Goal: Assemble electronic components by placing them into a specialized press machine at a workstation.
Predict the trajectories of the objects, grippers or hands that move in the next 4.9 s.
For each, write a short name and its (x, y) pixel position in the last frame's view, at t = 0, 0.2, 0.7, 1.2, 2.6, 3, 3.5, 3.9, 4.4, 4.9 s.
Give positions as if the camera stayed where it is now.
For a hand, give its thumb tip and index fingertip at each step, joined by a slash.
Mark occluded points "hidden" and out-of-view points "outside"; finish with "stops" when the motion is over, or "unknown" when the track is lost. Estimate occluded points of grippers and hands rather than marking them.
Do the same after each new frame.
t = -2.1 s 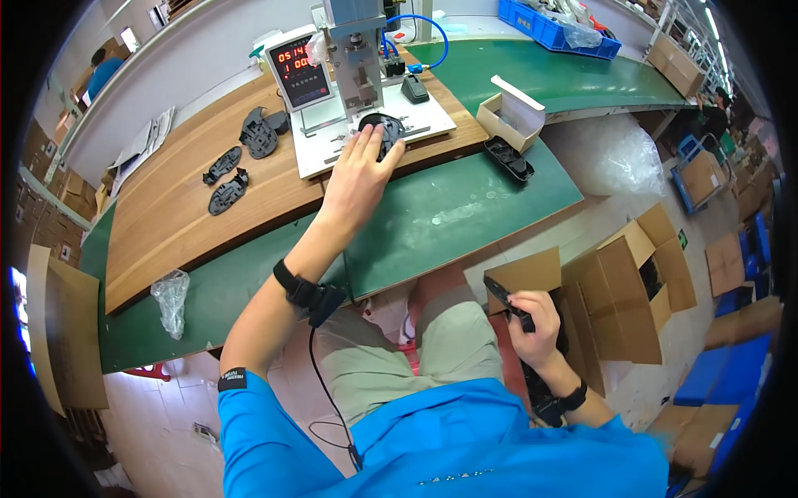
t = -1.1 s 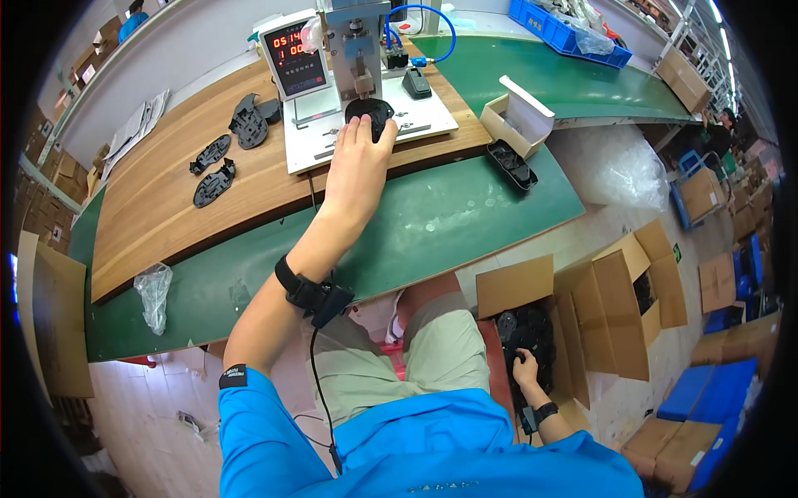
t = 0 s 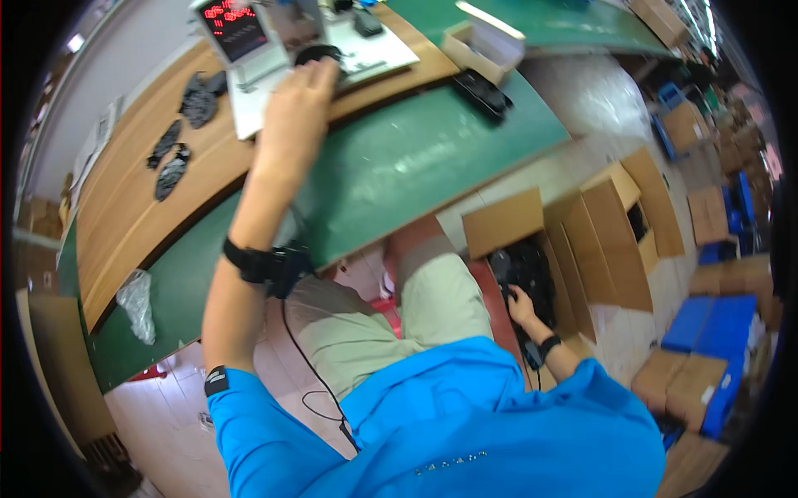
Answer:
black plastic mouse base: (319, 66) (316, 68) (320, 73) (319, 69) (322, 71) (328, 58) (514, 234) (524, 281) (506, 297) hidden
black plastic mouse base: (172, 173) (172, 173) (172, 173) (172, 173) (189, 140) (226, 110) (320, 65) stops
left hand: (318, 91)/(324, 64) (314, 89)/(313, 59) (300, 108)/(315, 70) (307, 100)/(313, 67) (195, 140)/(192, 129) (231, 129)/(231, 102) (325, 101)/(347, 70) (320, 96)/(338, 67) (326, 94)/(332, 65) (322, 98)/(328, 65)
right hand: (508, 295)/(508, 284) (506, 298)/(507, 288) (524, 264)/(517, 256) (347, 105)/(332, 67) (353, 83)/(337, 72) (357, 69)/(345, 55) (513, 240)/(520, 233) (524, 290)/(528, 283) (501, 310)/(502, 310) (485, 258)/(478, 250)

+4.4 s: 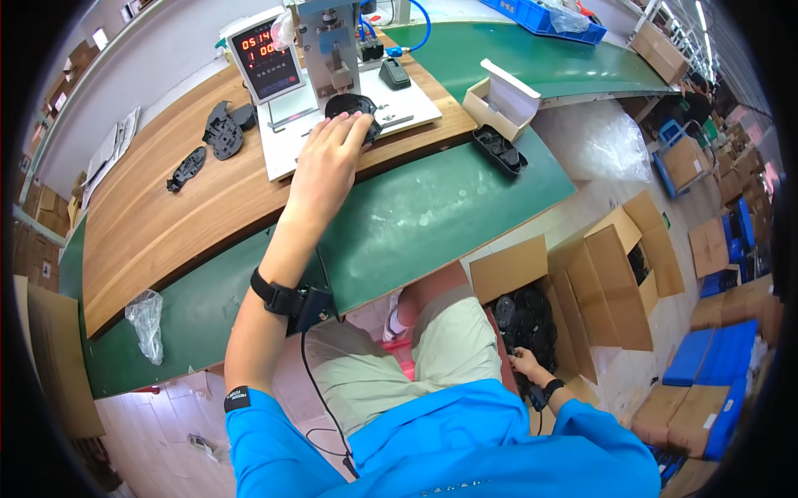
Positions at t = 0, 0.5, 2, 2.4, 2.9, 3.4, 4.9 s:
black plastic mouse base: (353, 118) (353, 119) hidden (362, 117) (535, 319) (512, 321) hidden
black plastic mouse base: (186, 169) (186, 169) (199, 190) (191, 172) (307, 135) (353, 117) (358, 123)
left hand: (357, 143)/(366, 116) (352, 146)/(361, 116) (216, 192)/(209, 182) (196, 166)/(197, 168) (306, 171)/(329, 138) (349, 148)/(372, 119) (345, 154)/(352, 111)
right hand: (506, 355)/(507, 355) (496, 307)/(491, 300) unknown

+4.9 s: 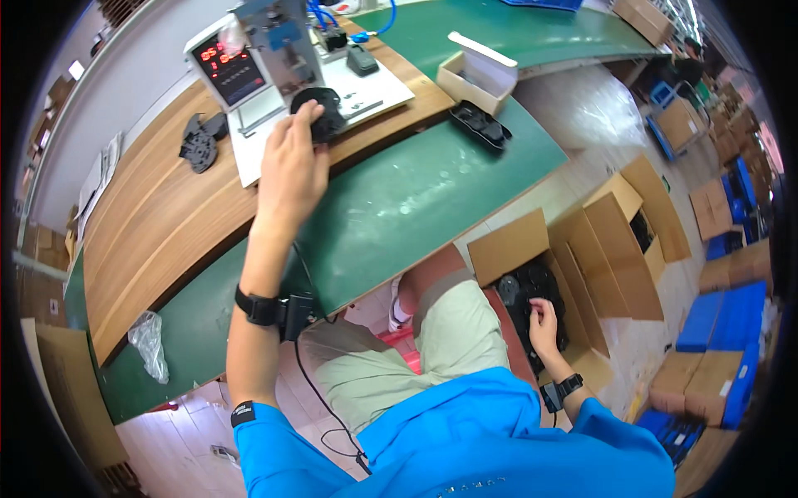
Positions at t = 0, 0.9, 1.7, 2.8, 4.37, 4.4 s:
black plastic mouse base: (318, 113) (316, 112) (319, 111) (336, 110) hidden hidden
black plastic mouse base: (198, 149) (198, 149) (224, 180) (210, 158) (321, 111) (320, 111)
left hand: (314, 147)/(314, 102) (238, 135)/(215, 106) (233, 191)/(224, 164) (215, 168)/(209, 144) (317, 141)/(329, 91) (316, 141)/(328, 91)
right hand: (531, 314)/(532, 304) (341, 121)/(327, 111) (345, 125)/(327, 113) (362, 127)/(350, 109) (498, 300)/(493, 293) (489, 291)/(484, 281)

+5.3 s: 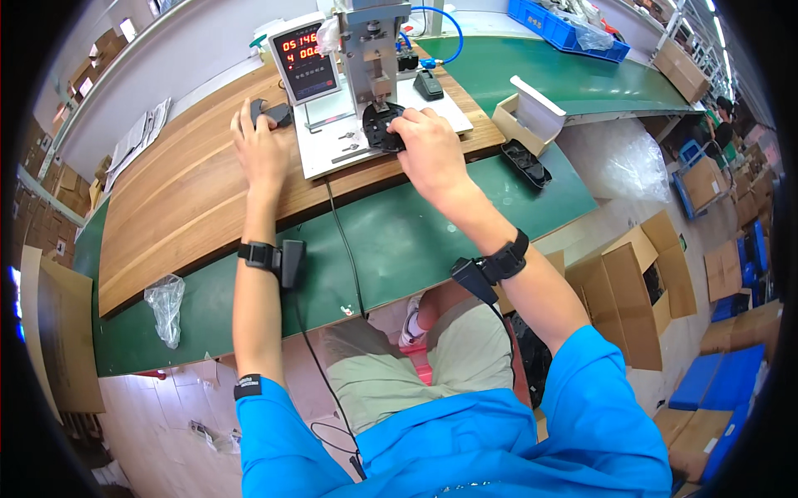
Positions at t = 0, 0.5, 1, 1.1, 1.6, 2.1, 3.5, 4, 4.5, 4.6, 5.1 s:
black plastic mouse base: (385, 127) (390, 126) (388, 127) (388, 127) (438, 145) (535, 336) (534, 370) hidden hidden hidden hidden
black plastic mouse base: (278, 116) (278, 142) (249, 183) (251, 153) (289, 131) (387, 125) (384, 120) (389, 124) stops
left hand: (270, 133)/(268, 118) (274, 160)/(265, 148) (283, 157)/(275, 150) (271, 153)/(264, 143) (281, 149)/(278, 131) (378, 154)/(410, 127) (376, 147)/(398, 117) (385, 155)/(399, 120) (391, 157)/(385, 112) (386, 161)/(385, 114) (271, 137)/(252, 119)
right hand: (407, 138)/(397, 134) (409, 138)/(399, 135) (411, 144)/(399, 134) (412, 144)/(400, 134) (449, 170)/(449, 149) (542, 346)/(545, 337) (538, 368)/(542, 364) (516, 301)/(510, 289) (401, 156)/(396, 130) (401, 152)/(396, 130) (404, 149)/(397, 137)

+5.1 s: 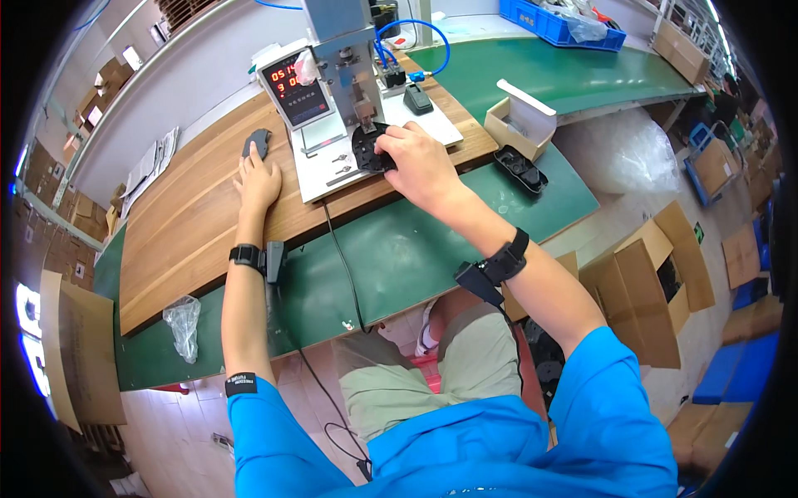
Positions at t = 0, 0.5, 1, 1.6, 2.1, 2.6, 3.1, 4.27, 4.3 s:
black plastic mouse base: (373, 147) (372, 145) (377, 144) (487, 319) (539, 334) (547, 353) (532, 348) hidden hidden
black plastic mouse base: (256, 146) (258, 191) (262, 201) (264, 176) (371, 142) (372, 139) (372, 144) stops
left hand: (271, 162)/(252, 146) (272, 194)/(248, 181) (260, 185)/(242, 163) (261, 185)/(258, 175) (369, 164)/(384, 143) (372, 164)/(388, 141) (376, 169)/(384, 139) (380, 172)/(365, 127) (378, 173)/(365, 127)
right hand: (393, 165)/(384, 154) (392, 165)/(381, 150) (399, 159)/(387, 147) (501, 330)/(501, 320) (550, 341)/(555, 337) (547, 364)/(552, 360) (531, 366)/(536, 358) (391, 156)/(384, 143) (393, 156)/(385, 144)

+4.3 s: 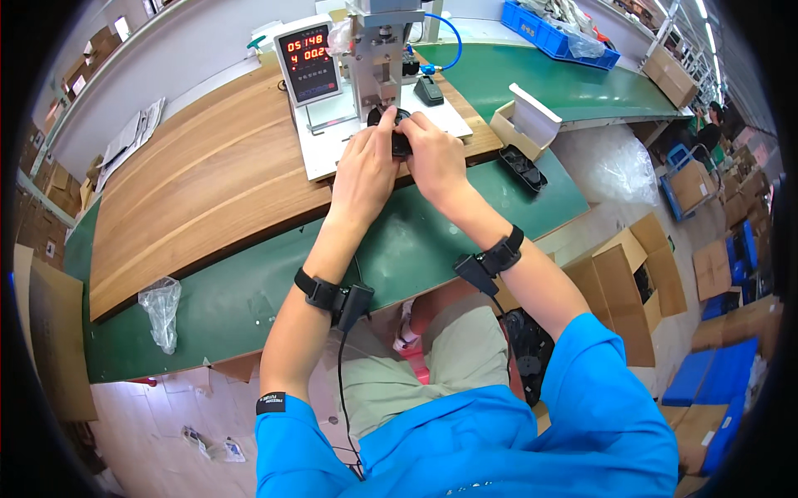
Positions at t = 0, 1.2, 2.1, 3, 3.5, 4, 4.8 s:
black plastic mouse base: (390, 131) (442, 158) (529, 357) hidden hidden hidden hidden
open cardboard box of black parts: (529, 346) (529, 346) (529, 346) (541, 343) (552, 340) (543, 347) (543, 351)
left hand: (391, 156)/(388, 107) (300, 135)/(294, 128) (272, 126)/(266, 119) (272, 125)/(266, 118) (280, 124)/(274, 117) (281, 126)/(275, 119) (266, 124)/(263, 117)
right hand: (407, 141)/(401, 128) (438, 172)/(451, 163) (527, 362)/(543, 353) (518, 363)/(517, 357) (550, 360)/(551, 351) (530, 376)/(531, 367) (526, 385)/(527, 375)

